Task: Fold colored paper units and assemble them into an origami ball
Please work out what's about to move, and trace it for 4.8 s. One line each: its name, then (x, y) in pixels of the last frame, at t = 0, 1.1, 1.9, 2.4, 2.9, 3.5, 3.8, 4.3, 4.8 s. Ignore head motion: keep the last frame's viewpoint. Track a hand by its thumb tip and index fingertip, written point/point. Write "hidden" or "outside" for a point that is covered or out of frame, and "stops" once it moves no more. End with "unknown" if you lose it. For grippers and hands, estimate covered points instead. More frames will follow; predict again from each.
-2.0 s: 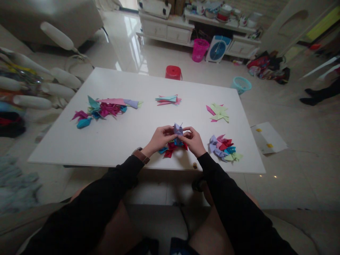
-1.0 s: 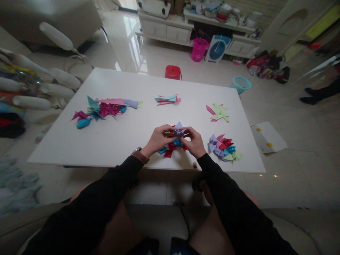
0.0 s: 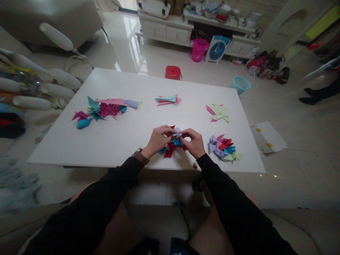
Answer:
lavender paper crane: (177, 133) (178, 134) (177, 136) (177, 135) (179, 135) (177, 138) stops

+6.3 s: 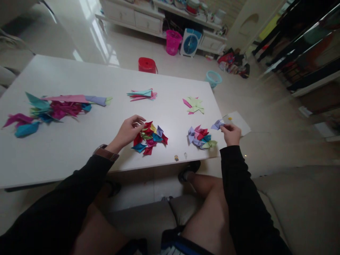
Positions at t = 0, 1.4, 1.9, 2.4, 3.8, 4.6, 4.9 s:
lavender paper crane: (217, 125) (214, 133) stops
magenta paper crane: (67, 109) (67, 109) (67, 109) hidden (165, 118) (155, 124) (151, 124)
left hand: (146, 125)/(146, 123) (128, 126)/(132, 127) unknown
right hand: (220, 127)/(222, 127) (193, 120)/(195, 116) unknown

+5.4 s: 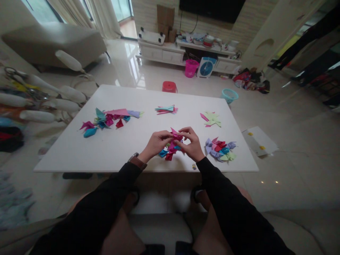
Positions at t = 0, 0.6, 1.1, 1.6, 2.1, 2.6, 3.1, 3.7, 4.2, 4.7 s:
magenta paper crane: (176, 136) (176, 137) (177, 136) (178, 136) (178, 136) (178, 136) (177, 137) (220, 130) (240, 151) (236, 153)
right hand: (175, 140)/(174, 135) (181, 137)/(181, 135) (183, 135)/(182, 135) (184, 135)/(182, 134) (182, 135)/(183, 135) (188, 133)/(186, 131) (182, 138)/(182, 138) (224, 134)/(224, 134) (243, 153)/(244, 153) (238, 154)/(240, 154)

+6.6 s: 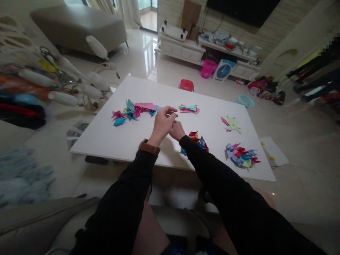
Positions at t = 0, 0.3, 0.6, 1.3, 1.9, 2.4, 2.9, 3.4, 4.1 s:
red folded paper unit: hidden (213, 132) (207, 143) (199, 146) stops
blue folded paper unit: (119, 122) (119, 122) (119, 122) (119, 122) (119, 122) (119, 122) (119, 122) (140, 124) (174, 126)
left hand: (176, 116)/(178, 112) (187, 128)/(189, 126) (190, 131)/(191, 130) (194, 143)/(187, 146) (197, 147)/(192, 150) (190, 142)/(182, 144) (143, 128)/(137, 127) unknown

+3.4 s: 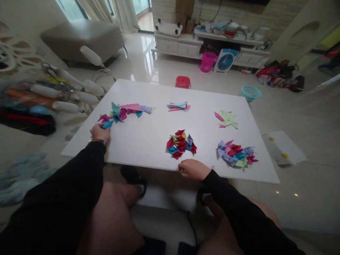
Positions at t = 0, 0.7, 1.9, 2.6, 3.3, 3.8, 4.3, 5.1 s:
blue folded paper unit: (123, 126) (153, 126) (173, 149) stops
teal folded paper unit: (139, 114) (139, 114) (139, 114) (139, 114) (139, 114) (140, 114) (142, 114) (175, 127)
right hand: (182, 171)/(181, 172) (193, 156)/(191, 157) (192, 152)/(192, 153) (189, 155)/(189, 154) (192, 155)/(191, 154) (200, 146)/(200, 147) (201, 146)/(201, 147) (203, 143)/(202, 145)

